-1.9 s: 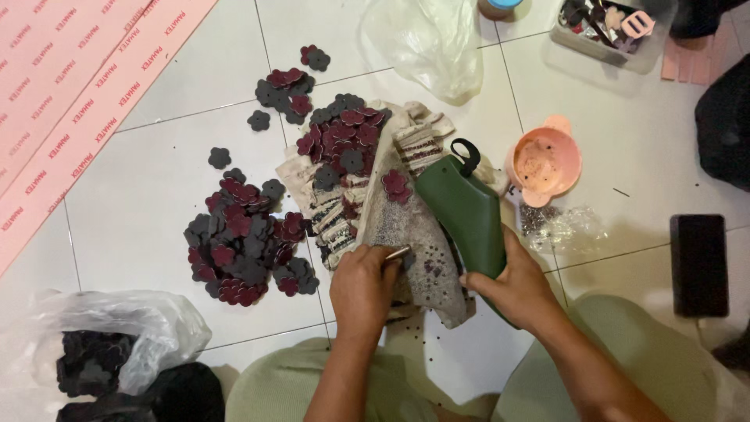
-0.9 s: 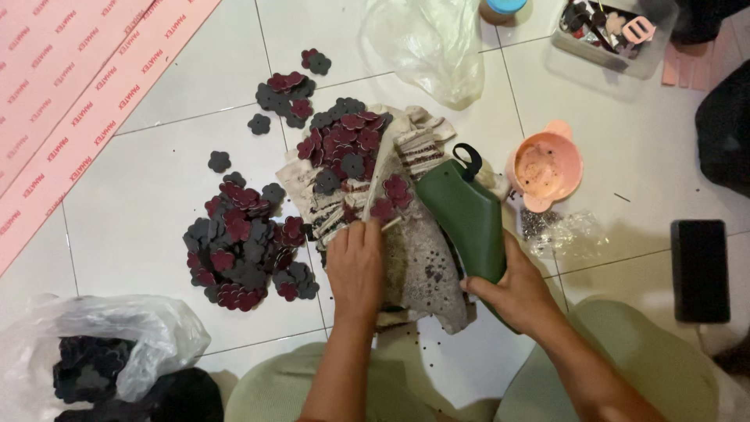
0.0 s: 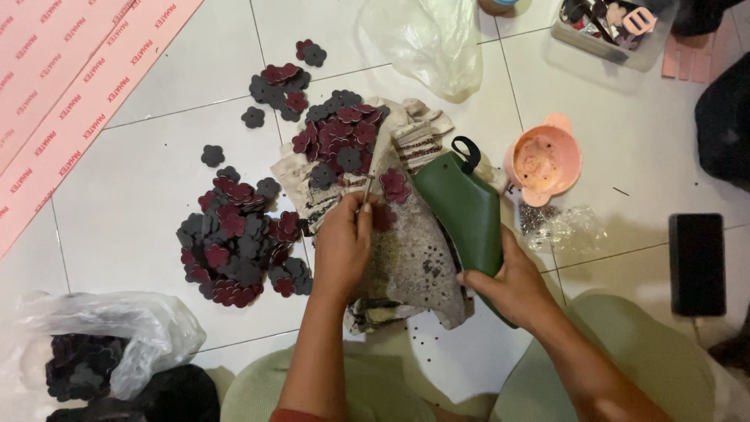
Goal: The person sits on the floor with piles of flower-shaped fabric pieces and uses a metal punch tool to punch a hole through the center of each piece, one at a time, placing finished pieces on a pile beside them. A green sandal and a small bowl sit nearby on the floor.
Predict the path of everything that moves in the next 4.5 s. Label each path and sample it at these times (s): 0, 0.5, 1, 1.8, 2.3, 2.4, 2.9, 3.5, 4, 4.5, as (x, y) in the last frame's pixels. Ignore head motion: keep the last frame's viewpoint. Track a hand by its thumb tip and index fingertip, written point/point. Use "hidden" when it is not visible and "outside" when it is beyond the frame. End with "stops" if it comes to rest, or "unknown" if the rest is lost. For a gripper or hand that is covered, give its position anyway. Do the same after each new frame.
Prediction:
green shoe last with black strap: (465, 217) (466, 216) (467, 215) (463, 213) (603, 293) (595, 370) (597, 231) (515, 229) (440, 241) (423, 257)
metal punch tool: (367, 193) (347, 209) (352, 211) (385, 212) (376, 212) (374, 214) (368, 215) (368, 217) (362, 219) (300, 203)
left hand: (366, 204)/(369, 200) (353, 210)/(350, 200) (365, 214)/(366, 206) (373, 230)/(386, 203) (363, 236)/(372, 209) (363, 236)/(372, 210) (359, 239)/(367, 214) (360, 235)/(362, 216) (362, 230)/(360, 219) (302, 209)/(307, 195)
right hand: (464, 278)/(493, 219) (465, 278)/(493, 223) (463, 278)/(494, 220) (462, 280)/(493, 217) (483, 332)/(537, 235) (455, 327)/(513, 237) (470, 321)/(513, 231) (448, 327)/(470, 248) (425, 309)/(457, 249) (432, 312)/(453, 238)

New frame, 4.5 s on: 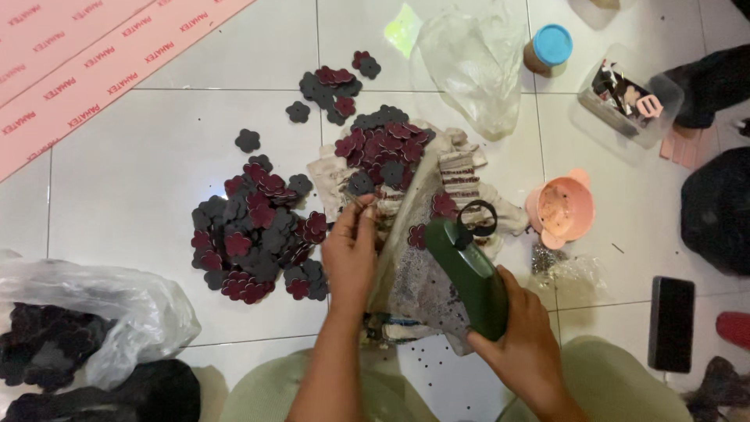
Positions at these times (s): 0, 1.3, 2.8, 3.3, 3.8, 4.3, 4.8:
green shoe last with black strap: (471, 279) (457, 305) (462, 301) stops
metal punch tool: (367, 205) (288, 180) (394, 190) (404, 205) (405, 203) (411, 206) (424, 211)
left hand: (370, 211)/(373, 199) (299, 195)/(306, 196) (413, 198)/(403, 209) (412, 213)/(417, 210) (415, 216)/(418, 215) (418, 216)/(423, 208) (426, 222)/(431, 210)
right hand: (474, 335)/(505, 265) (492, 349)/(477, 275) (500, 343)/(479, 271) stops

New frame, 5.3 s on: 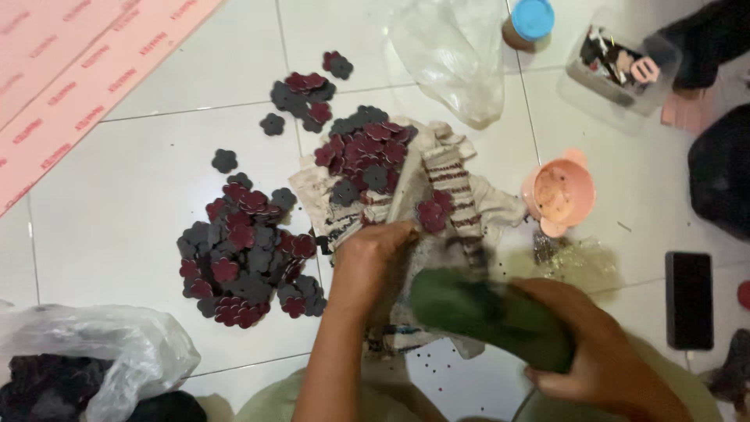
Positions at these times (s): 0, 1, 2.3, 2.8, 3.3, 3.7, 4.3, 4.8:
green shoe last with black strap: (495, 316) (472, 257) (515, 239) (495, 251) (465, 278) (452, 301) (440, 303) (445, 304)
metal punch tool: (414, 231) hidden (417, 229) (413, 227) (341, 196) (302, 229) (300, 237) (291, 207)
left hand: (405, 247)/(412, 229) (407, 245)/(407, 236) (411, 243)/(412, 232) (406, 240)/(406, 227) (359, 206)/(361, 189) (303, 241)/(299, 241) (288, 245)/(287, 247) (298, 213)/(290, 218)
right hand: (533, 371)/(524, 286) (459, 330)/(508, 262) (483, 325)/(533, 257) (482, 321)/(533, 256) (463, 337)/(488, 268) (469, 358)/(472, 280) (464, 344)/(451, 276) (433, 209)/(444, 186)

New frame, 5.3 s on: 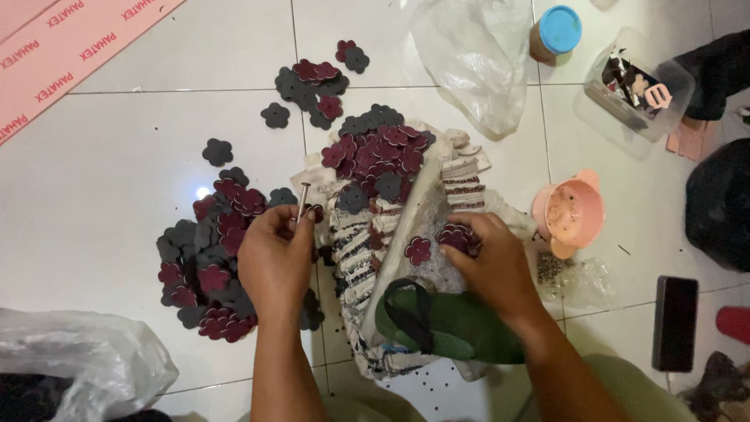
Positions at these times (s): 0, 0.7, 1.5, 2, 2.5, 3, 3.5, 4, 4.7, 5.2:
green shoe last with black strap: (455, 326) (455, 326) (455, 326) (455, 326) (478, 316) (510, 299) (509, 299) (561, 288) (661, 297) (568, 281)
metal punch tool: (301, 203) (303, 200) (367, 225) (399, 211) (402, 212) (418, 215) (434, 218) (462, 231) (454, 229) (446, 235)
small stack of maroon flower pieces: (457, 237) (429, 255) hidden hidden hidden hidden hidden hidden hidden hidden
maroon and gray flower piece: (313, 213) (322, 209) (406, 231) (429, 236) (429, 236) (429, 236) (429, 236) hidden hidden hidden
left hand: (310, 216)/(299, 220) (306, 215)/(300, 212) (371, 229)/(372, 222) (410, 225)/(412, 212) (416, 222)/(418, 215) (431, 227)/(431, 231) (443, 227)/(442, 222) (454, 239)/(462, 220) (438, 247)/(453, 226) (434, 247)/(444, 228)
right hand: (447, 251)/(454, 220) (417, 270)/(426, 249) (419, 240)/(418, 229) (466, 262)/(466, 246) (494, 355)/(507, 308) (507, 314)/(516, 288) (506, 314)/(515, 285) (553, 326)/(583, 275) (580, 320)/(650, 250) (534, 328)/(591, 263)

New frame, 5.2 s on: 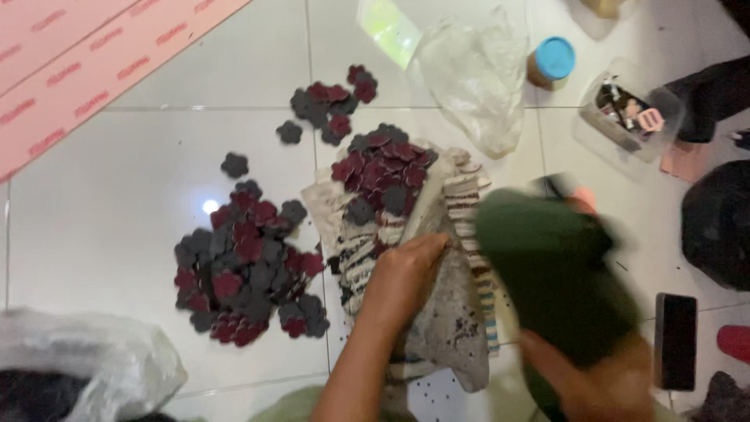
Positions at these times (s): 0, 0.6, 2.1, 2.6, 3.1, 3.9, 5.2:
green shoe last with black strap: (560, 287) (603, 284) (463, 330) stops
metal punch tool: (446, 243) (446, 241) (393, 218) (372, 216) (397, 222) (406, 223) (414, 222)
maroon and gray flower piece: hidden hidden (444, 247) (429, 235) (419, 240) (427, 239) (446, 236)
left hand: (436, 254)/(445, 236) (438, 251)/(442, 235) (404, 216)/(401, 216) (383, 220)/(388, 213) (411, 240)/(417, 224) (418, 243)/(425, 226) (430, 231)/(433, 229)
right hand: (527, 328)/(580, 269) (536, 318)/(593, 253) (454, 248)/(458, 228) (437, 234)/(440, 216) (431, 246)/(430, 232) (442, 238)/(441, 228) (470, 255)/(471, 249)

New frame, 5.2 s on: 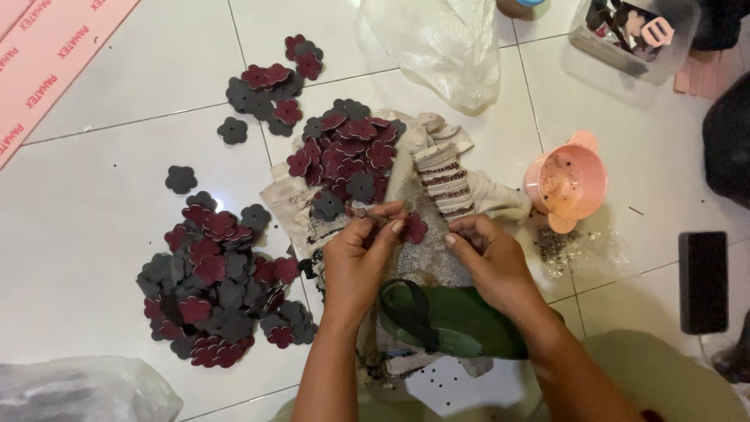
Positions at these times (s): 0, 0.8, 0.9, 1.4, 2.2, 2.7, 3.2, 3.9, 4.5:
green shoe last with black strap: (455, 321) (455, 321) (455, 321) (461, 324) (496, 266) (458, 267) (434, 320) (430, 327) (430, 327)
metal punch tool: (375, 218) (383, 219) (387, 220) (423, 230) (409, 228) (386, 221) (363, 215) (350, 217) outside
maroon and gray flower piece: (412, 229) (412, 229) (412, 229) hidden hidden hidden (397, 222) (409, 229) hidden
left hand: (396, 225)/(400, 222) (400, 226)/(402, 215) (404, 226)/(405, 215) (419, 235)/(427, 218) (401, 254)/(416, 232) (404, 256)/(404, 253) (380, 225)/(383, 221) (377, 223)/(374, 217) outside
right hand: (451, 240)/(453, 232) (452, 241)/(455, 231) (450, 240)/(453, 231) (470, 356)/(470, 274) (490, 345)/(520, 264) (462, 338)/(499, 257) (449, 363)/(467, 290) (416, 231)/(419, 203) (300, 295)/(277, 257)

